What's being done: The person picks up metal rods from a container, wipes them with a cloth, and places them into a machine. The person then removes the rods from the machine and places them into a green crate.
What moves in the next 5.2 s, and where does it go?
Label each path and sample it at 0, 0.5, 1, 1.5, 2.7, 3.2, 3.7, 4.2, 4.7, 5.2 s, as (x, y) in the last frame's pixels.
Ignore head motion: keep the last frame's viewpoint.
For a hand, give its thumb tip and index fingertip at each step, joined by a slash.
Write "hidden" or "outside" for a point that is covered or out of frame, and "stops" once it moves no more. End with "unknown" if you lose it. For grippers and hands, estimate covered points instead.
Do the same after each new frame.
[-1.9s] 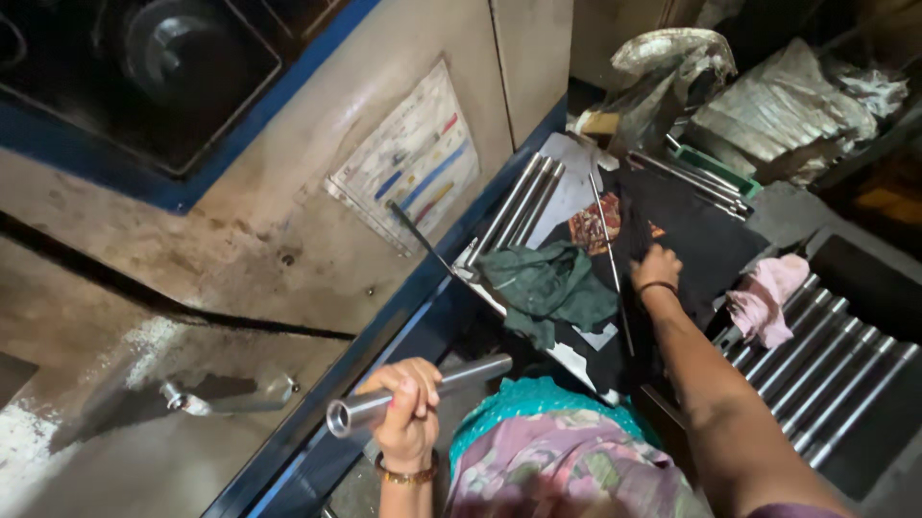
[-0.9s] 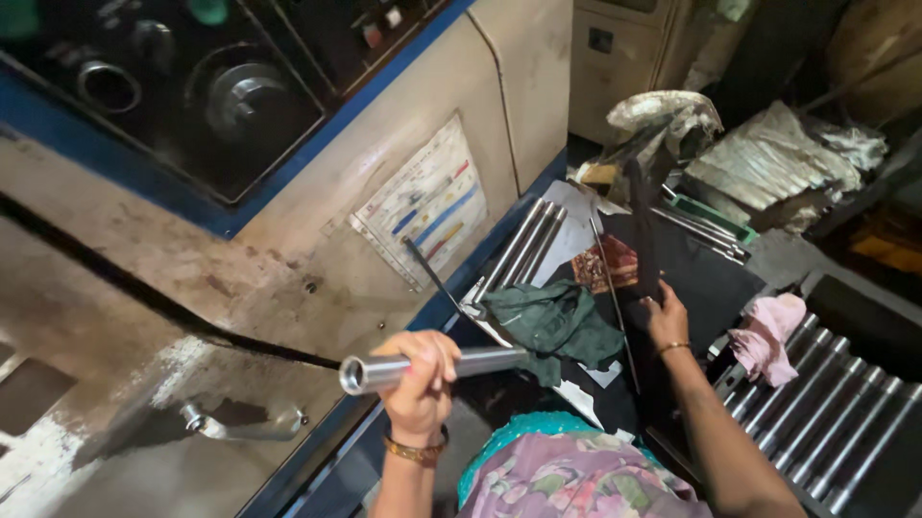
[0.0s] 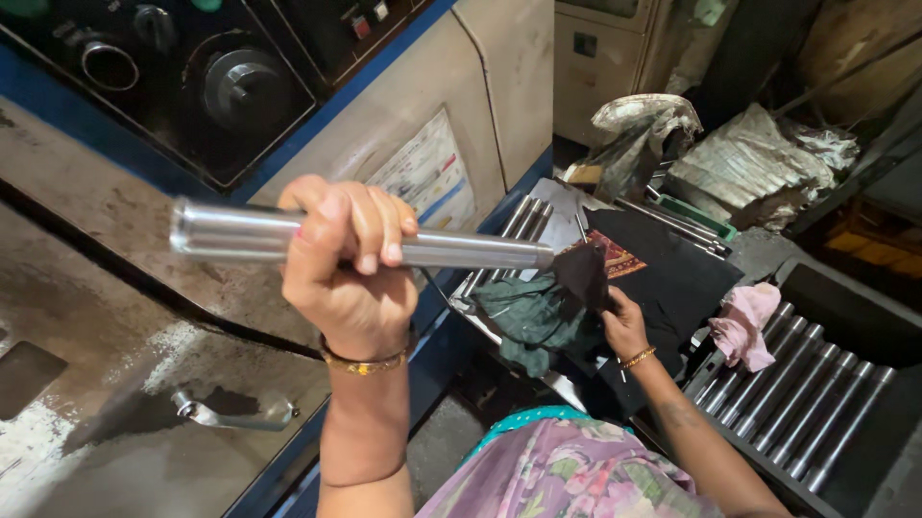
single steel tube: (367, 242) (435, 168) (583, 191) (634, 233) (759, 273) (688, 301) (605, 351) (593, 358) (498, 369) (452, 404)
cleaning rod with dark cloth: (586, 278) (593, 285) (608, 321) (643, 341) (855, 246) (791, 250) (716, 270) (662, 315) (719, 296) (672, 299)
left hand: (318, 199)/(335, 245) (381, 73)/(386, 117) (611, 114)/(594, 143) (675, 210)/(662, 229) (779, 288)/(765, 280) (697, 307)/(685, 303) (618, 363)/(605, 365) (599, 364)/(590, 361) (517, 371)/(508, 370) (488, 387)/(472, 402)
right hand: (601, 311)/(592, 292) (607, 313)/(599, 295) (605, 315)/(600, 301) (660, 300)/(664, 270) (866, 215)/(843, 213) (812, 222)/(794, 224) (728, 272)/(677, 272) (640, 292)/(634, 301) (731, 229)/(724, 241) (632, 336)/(661, 328)

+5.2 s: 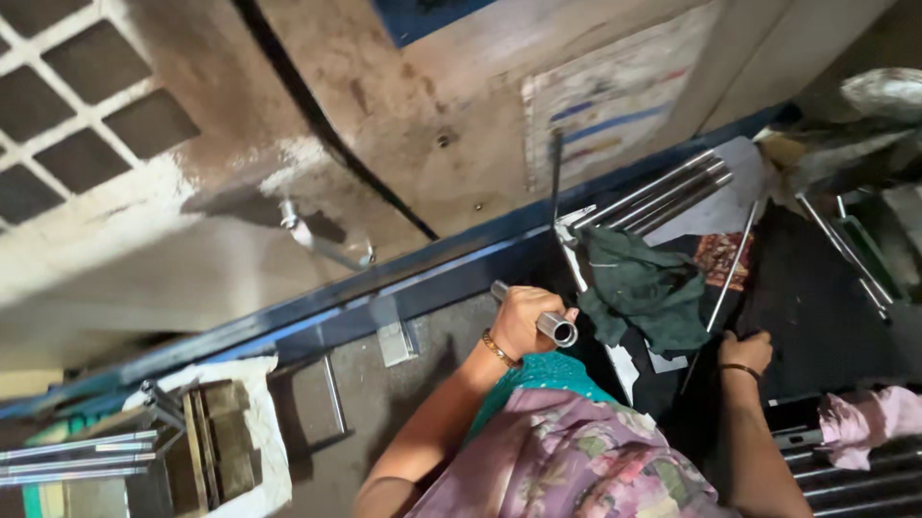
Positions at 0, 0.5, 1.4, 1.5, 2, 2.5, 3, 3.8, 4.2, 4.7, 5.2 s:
single steel tube: (532, 312) (537, 327) (422, 422) (397, 434) outside outside outside outside outside outside outside
cleaning rod with dark cloth: (766, 295) (763, 336) (763, 336) (763, 336) (763, 336) hidden hidden hidden hidden hidden hidden
left hand: (576, 313)/(553, 320) (578, 337)/(556, 342) (468, 428)/(454, 421) (449, 438)/(433, 434) (369, 508)/(356, 501) outside/(331, 517) (333, 511)/(323, 502) outside/(327, 514) outside/(334, 507) outside outside
right hand: (724, 320)/(761, 327) (704, 308)/(705, 302) (457, 450)/(433, 439) (444, 460)/(418, 453) outside outside outside outside outside (331, 511)/(292, 488) outside

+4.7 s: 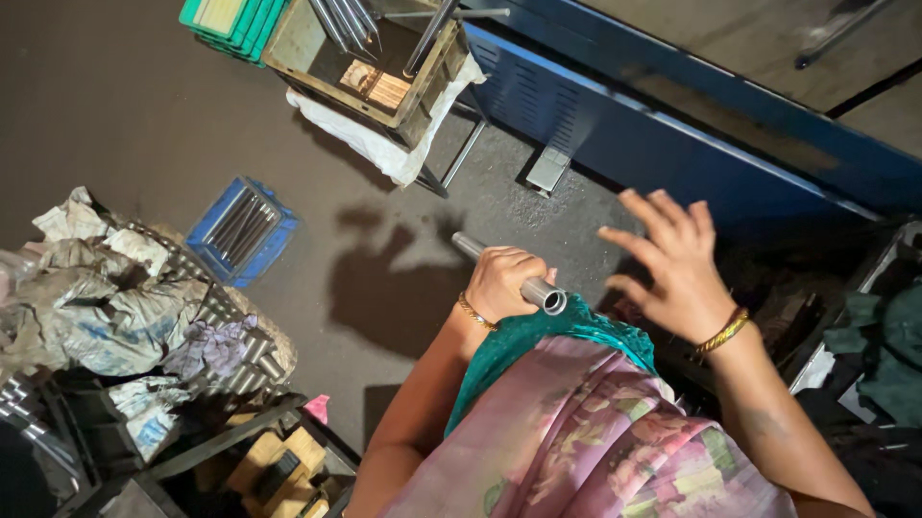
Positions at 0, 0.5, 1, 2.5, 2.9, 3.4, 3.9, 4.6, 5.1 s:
single steel tube: (507, 270) (499, 268) (519, 295) (501, 271) (513, 288) (492, 279) (478, 264) (464, 215) (439, 103)
left hand: (555, 277)/(533, 281) (549, 295)/(539, 287) (560, 316)/(545, 300) (412, 241)/(419, 265) (477, 218)/(486, 238) (434, 206)/(447, 227) (393, 237)/(411, 253) (401, 171)/(418, 188) (403, 117)/(411, 126)
right hand: (614, 288)/(605, 243) (563, 318)/(540, 307) (542, 330)/(522, 313) (569, 312)/(577, 264) (535, 368)/(529, 336) (544, 359)/(539, 328) (548, 304)/(548, 273) (522, 260)/(516, 225) (492, 137)/(486, 120)

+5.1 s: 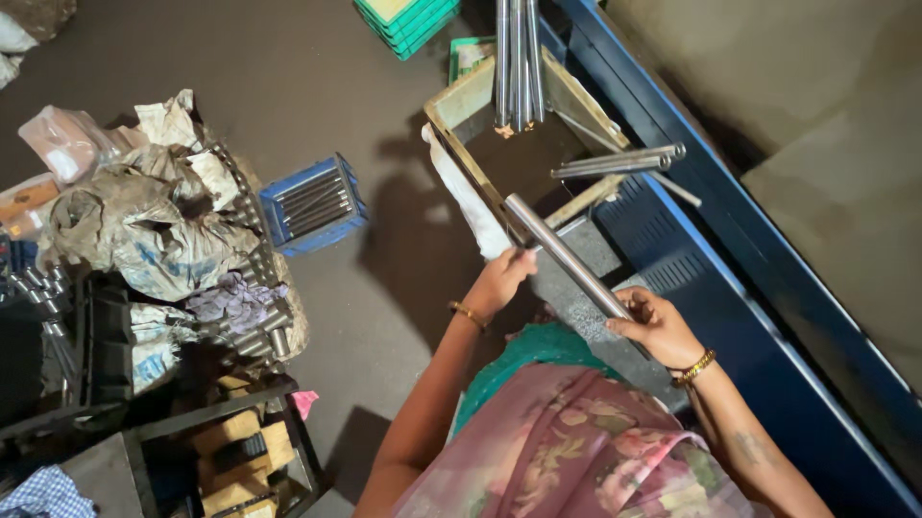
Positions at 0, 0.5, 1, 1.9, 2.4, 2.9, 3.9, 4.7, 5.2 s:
single steel tube: (573, 269) (551, 181) (506, 173) (499, 187) (490, 178) (507, 153) stops
pair of steel tubes: (619, 163) (619, 163) (619, 163) (619, 163) (619, 163) (619, 163) (619, 163) (626, 192) (630, 194)
pair of steel tubes: (507, 60) (507, 60) (507, 60) (507, 60) (507, 60) (507, 60) (530, 79) (522, 89) (510, 94)
left hand: (529, 258)/(530, 261) (471, 271)/(463, 269) (436, 219)/(432, 215) (423, 218)/(420, 209) (437, 213)/(439, 195) (458, 195)/(456, 188) (554, 62)/(513, 35) (541, 57)/(508, 46) (528, 75)/(499, 61)
right hand: (608, 326)/(609, 305) (573, 230)/(579, 222) (526, 225)/(540, 215) (536, 242)/(544, 226) (539, 212)/(541, 209) (559, 190)/(566, 181) (582, 195)/(590, 183) (653, 211)/(711, 202) (648, 198)/(692, 190)

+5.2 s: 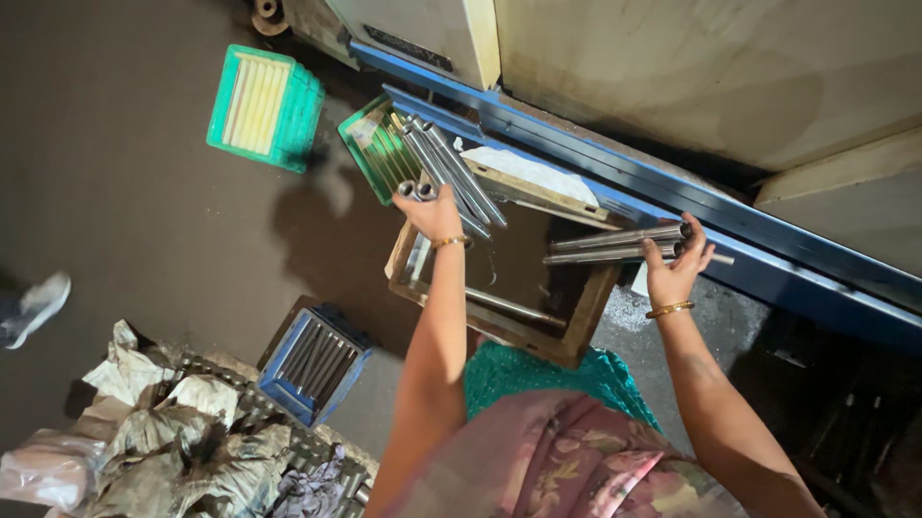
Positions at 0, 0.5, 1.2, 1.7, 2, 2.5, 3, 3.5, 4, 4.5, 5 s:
pair of steel tubes: (619, 245) (585, 255) (594, 270) (607, 273) (606, 276) (615, 278) (626, 280) (625, 283) (628, 284) (636, 289) (628, 293)
pair of steel tubes: (436, 209) (465, 245) (501, 275) (529, 291) (538, 293) (538, 294) (535, 297) (506, 309) (486, 312) (483, 317) (459, 323)
left hand: (445, 186)/(406, 186) (478, 237)/(456, 226) (511, 274)/(504, 256) (549, 298)/(548, 279) (557, 304)/(557, 287) (558, 305)/(558, 288) (553, 309)/(554, 291) (522, 318)/(522, 302) (501, 320)/(499, 302) (498, 325)/(492, 309) (466, 332)/(459, 317)
right hand: (641, 242)/(682, 215) (570, 256)/(590, 233) (581, 268)/(590, 251) (591, 273)/(597, 255) (593, 278)/(599, 259) (601, 278)/(608, 260) (614, 277)/(623, 259) (616, 281)/(627, 262) (621, 286)/(634, 265) (631, 288)/(650, 267) (622, 291)/(642, 268)

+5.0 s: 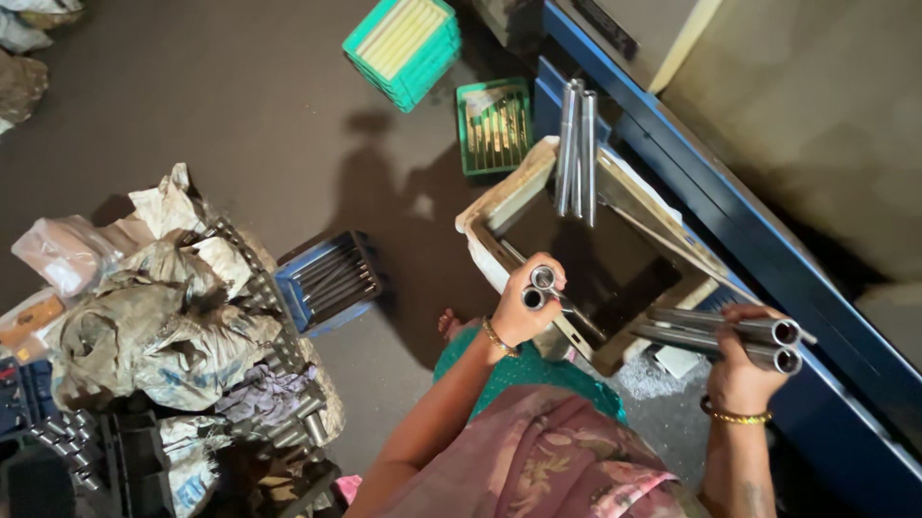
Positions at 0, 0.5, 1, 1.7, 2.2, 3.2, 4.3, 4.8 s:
pair of steel tubes: (720, 335) (673, 309) (556, 216) (439, 34) outside (381, 35) stops
pair of steel tubes: (545, 291) (439, 241) (269, 195) (238, 112) (301, 74) (303, 63) (389, 73) (436, 82)
left hand: (555, 299)/(557, 281) (448, 247)/(444, 226) (278, 198)/(261, 182) (236, 116)/(216, 99) (303, 79)/(296, 67) (302, 70)/(298, 59) (354, 92)/(364, 81) (339, 111)/(349, 103)
right hand: (718, 330)/(753, 316) (691, 308)/(716, 297) (605, 222)/(613, 208) (479, 46)/(485, 30) (394, 49)/(389, 28) (393, 80)/(387, 79) (394, 88)/(400, 91) (429, 82)/(441, 83)

